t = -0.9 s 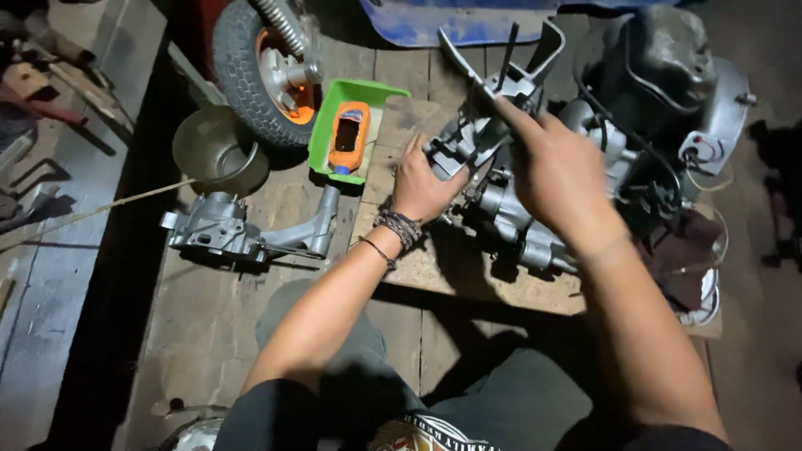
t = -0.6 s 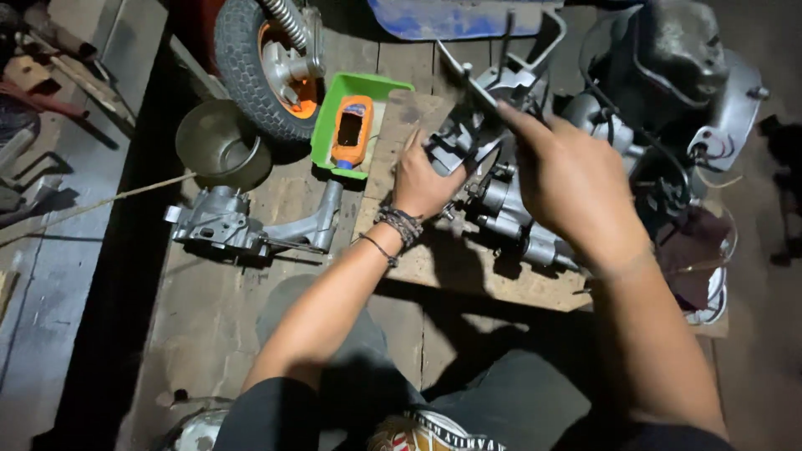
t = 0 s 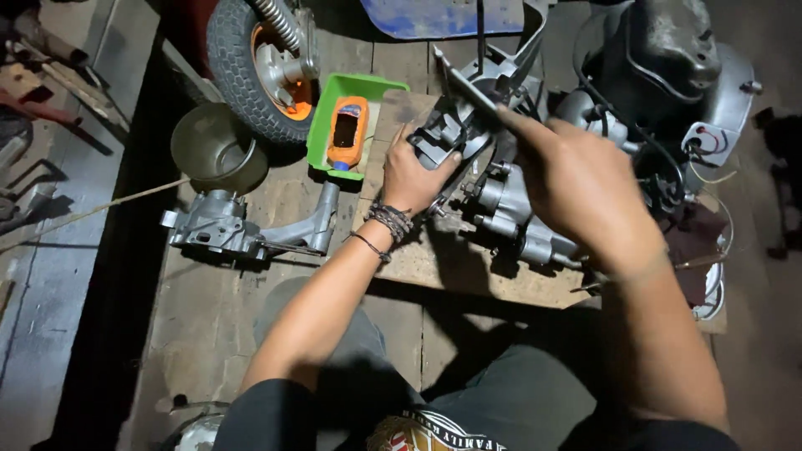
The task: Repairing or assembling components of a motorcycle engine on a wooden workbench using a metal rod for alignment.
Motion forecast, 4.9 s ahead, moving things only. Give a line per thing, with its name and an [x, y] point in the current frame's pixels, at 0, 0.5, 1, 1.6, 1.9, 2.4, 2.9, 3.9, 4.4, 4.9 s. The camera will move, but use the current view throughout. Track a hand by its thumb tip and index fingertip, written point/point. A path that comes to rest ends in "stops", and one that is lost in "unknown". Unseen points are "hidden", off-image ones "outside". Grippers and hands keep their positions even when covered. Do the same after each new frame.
long-handled wire brush: [486, 101] [458, 74] [491, 95] [473, 78] [468, 80] [574, 114] [474, 105] [480, 95] [544, 125] [499, 103]
silver crankcase half with long studs: [476, 103] [479, 107] [482, 113] [475, 108] [482, 113] [472, 111] [471, 110] [466, 105] [458, 107] [470, 116]
right hand: [555, 172]/[504, 108] [517, 135]/[474, 80] [559, 179]/[510, 98] [515, 130]/[484, 83] [515, 142]/[481, 84] [646, 207]/[604, 127] [550, 171]/[496, 110] [548, 152]/[498, 97] [630, 207]/[570, 132] [562, 168]/[517, 108]

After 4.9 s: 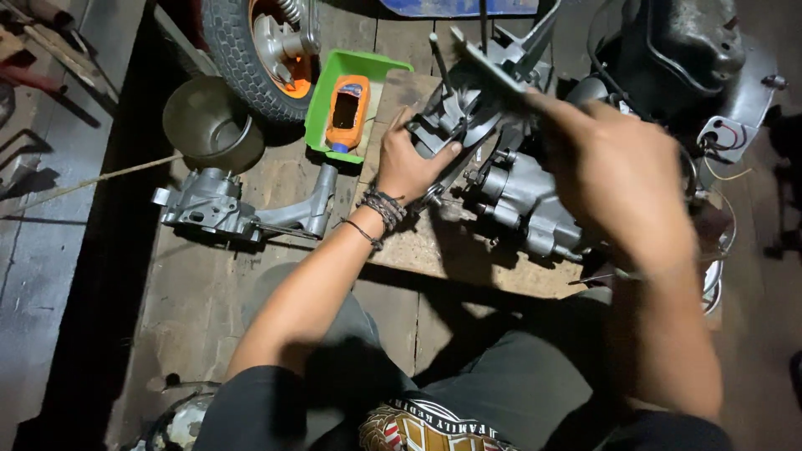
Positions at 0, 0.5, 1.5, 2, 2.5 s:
long-handled wire brush: [513, 84] [491, 93] [458, 73] [480, 57] [521, 83]
silver crankcase half with long studs: [479, 98] [455, 89] [454, 95] [475, 93] [470, 91]
left hand: [458, 141]/[438, 114] [440, 133]/[408, 119] [435, 146]/[420, 140] [458, 143]/[434, 115] [453, 137]/[433, 116]
right hand: [574, 156]/[531, 90] [569, 147]/[512, 93] [526, 126]/[475, 77] [518, 108]/[497, 65] [581, 162]/[539, 90]

